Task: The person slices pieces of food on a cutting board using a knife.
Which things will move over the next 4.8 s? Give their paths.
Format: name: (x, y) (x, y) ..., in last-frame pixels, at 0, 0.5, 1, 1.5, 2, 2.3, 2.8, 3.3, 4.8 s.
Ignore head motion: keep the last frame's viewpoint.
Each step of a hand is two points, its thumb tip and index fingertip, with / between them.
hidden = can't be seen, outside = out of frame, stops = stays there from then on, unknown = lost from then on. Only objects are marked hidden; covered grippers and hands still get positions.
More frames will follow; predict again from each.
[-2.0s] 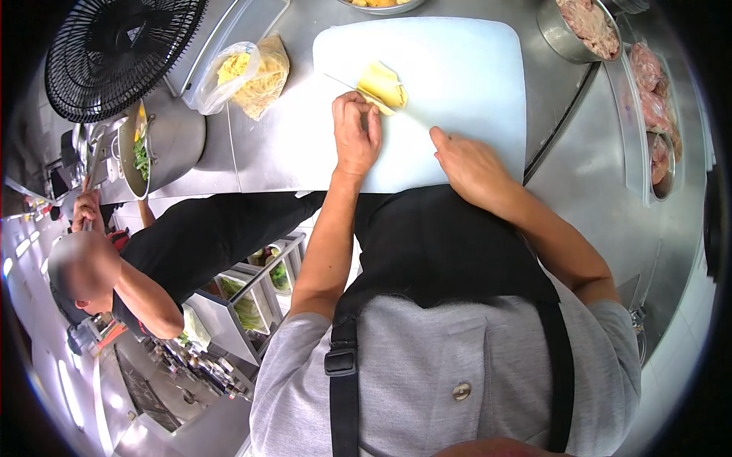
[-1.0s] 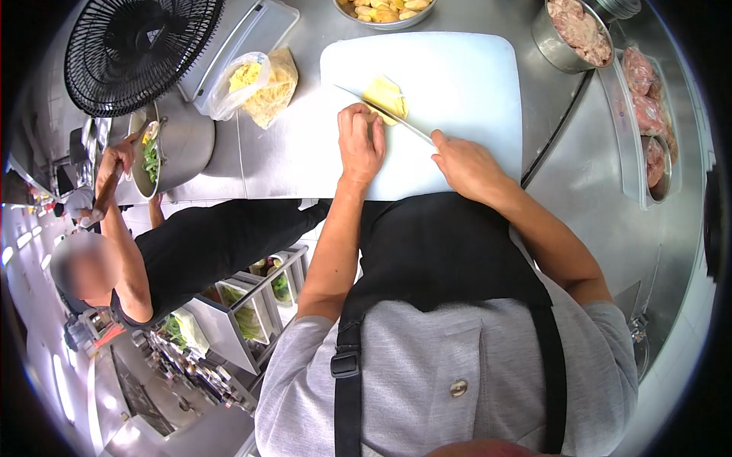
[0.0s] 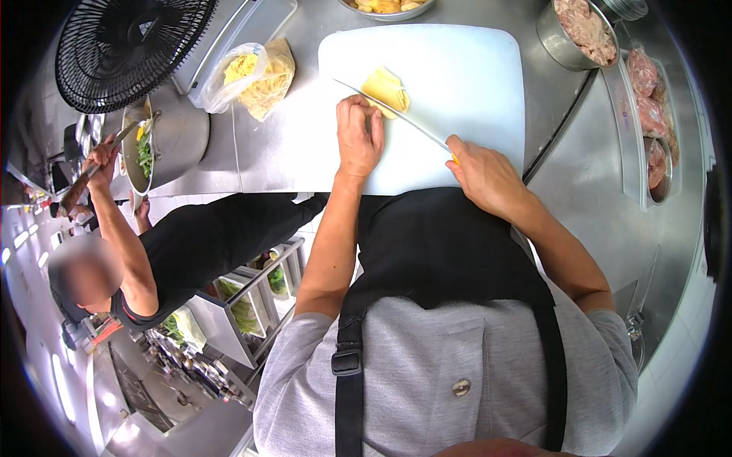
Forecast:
chef's knife with orange handle: (428, 134) (418, 130) (415, 124) (410, 121) (415, 125) (423, 127) (430, 136) (429, 136) (420, 129)
right hand: (452, 164)/(458, 154) (445, 162)/(451, 153) (442, 156)/(445, 151) (432, 151)/(435, 140) (436, 152)/(441, 142) (442, 155)/(450, 145) (453, 164)/(460, 154) (453, 166)/(461, 154) (441, 158)/(448, 147)

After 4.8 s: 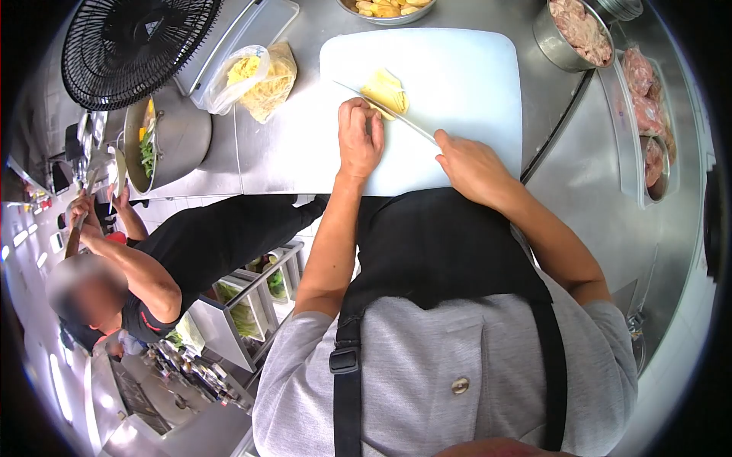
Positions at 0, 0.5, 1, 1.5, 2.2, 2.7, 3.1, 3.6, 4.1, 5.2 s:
right hand: (440, 159)/(447, 148) (450, 165)/(457, 154) (454, 166)/(459, 155) (449, 165)/(454, 153) (437, 157)/(442, 146) (437, 156)/(441, 145) (439, 156)/(447, 146) (438, 155)/(440, 143) (439, 152)/(446, 141) (453, 157)/(460, 143)

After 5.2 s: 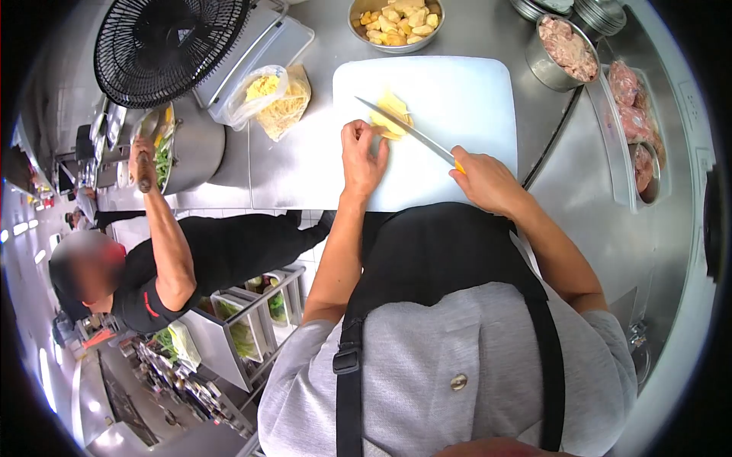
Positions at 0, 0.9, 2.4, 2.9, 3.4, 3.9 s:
chef's knife with orange handle: (435, 147) (477, 226) (447, 229) (435, 221) (471, 244) (466, 240)
peeled ginger piece: (387, 134) (387, 134) (424, 163) stops
left hand: (383, 141)/(380, 131) (387, 124)/(389, 109) (411, 168)/(403, 166) (415, 167)/(410, 162) (380, 171)/(374, 162) (418, 170)/(408, 164)
right hand: (454, 171)/(460, 159) (472, 248)/(473, 251) (449, 244)/(451, 251) (436, 235)/(441, 240) (473, 262)/(474, 268) (467, 256)/(467, 261)

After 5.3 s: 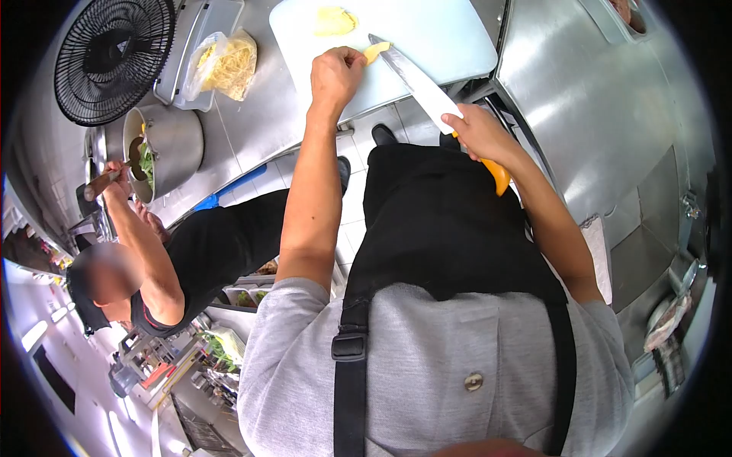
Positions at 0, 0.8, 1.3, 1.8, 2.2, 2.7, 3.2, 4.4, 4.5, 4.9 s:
chef's knife with orange handle: (437, 105) (427, 103) (409, 104) (399, 105) (395, 106) (444, 95) (445, 95) (436, 101) stops
left hand: (362, 61)/(358, 60) (328, 77)/(317, 75) (325, 83)/(314, 79) (319, 90)/(312, 90) (331, 85)/(325, 82) (331, 65)/(324, 62) (369, 50)/(364, 48) (365, 61)/(357, 56) (363, 61)/(356, 56) (357, 62)/(353, 58)
right hand: (444, 116)/(455, 129) (440, 118)/(450, 130) (420, 114)/(434, 125) (409, 117)/(425, 126) (406, 118)/(420, 126) (457, 113)/(467, 127) (454, 107)/(462, 121) (444, 115)/(452, 127) stops

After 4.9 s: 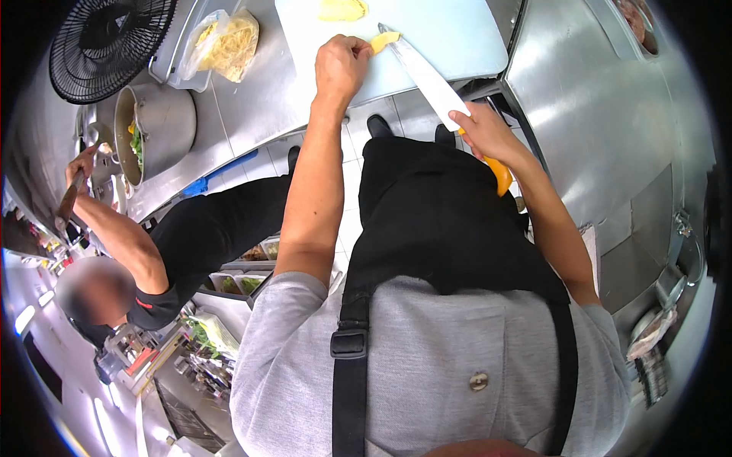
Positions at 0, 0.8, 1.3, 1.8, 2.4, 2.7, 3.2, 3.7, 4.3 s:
chef's knife with orange handle: (441, 98) (434, 99) (425, 98) (418, 96) (415, 98) (385, 99) (450, 89) (445, 90) (440, 94)
left hand: (367, 50)/(362, 46) (349, 53)/(347, 50) (335, 59)/(325, 55) (336, 61)/(329, 59) (340, 62)/(331, 61) (334, 56)/(326, 53) (376, 40)/(363, 29) (379, 38)/(376, 31) (372, 43)/(370, 39)
right hand: (450, 112)/(457, 127) (442, 112)/(450, 125) (434, 113)/(444, 125) (424, 110)/(434, 122) (425, 111)/(434, 122) (394, 110)/(408, 120) (460, 105)/(467, 120) (451, 102)/(456, 117) (447, 107)/(454, 122)

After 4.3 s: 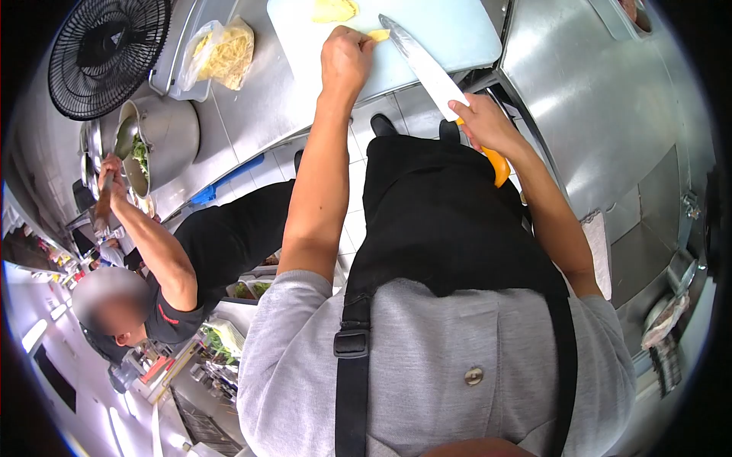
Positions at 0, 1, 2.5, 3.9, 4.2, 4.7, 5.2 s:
chef's knife with orange handle: (441, 90) (438, 92) (438, 101) (438, 109) (480, 121) (466, 110) (439, 101)
peeled ginger piece: (379, 35) (374, 38) (381, 43) (391, 47) (393, 54) (385, 54) (368, 48)
left hand: (370, 43)/(367, 38) (361, 52)/(359, 47) (364, 56)/(360, 53) (382, 48)/(378, 39) (385, 53)/(382, 43) (346, 60)/(334, 58) (373, 56)/(364, 47)
right hand: (450, 102)/(457, 117) (448, 104)/(455, 119) (449, 113)/(459, 129) (452, 122)/(463, 136) (496, 139)/(503, 155) (480, 127)/(488, 141) (455, 115)/(464, 128)

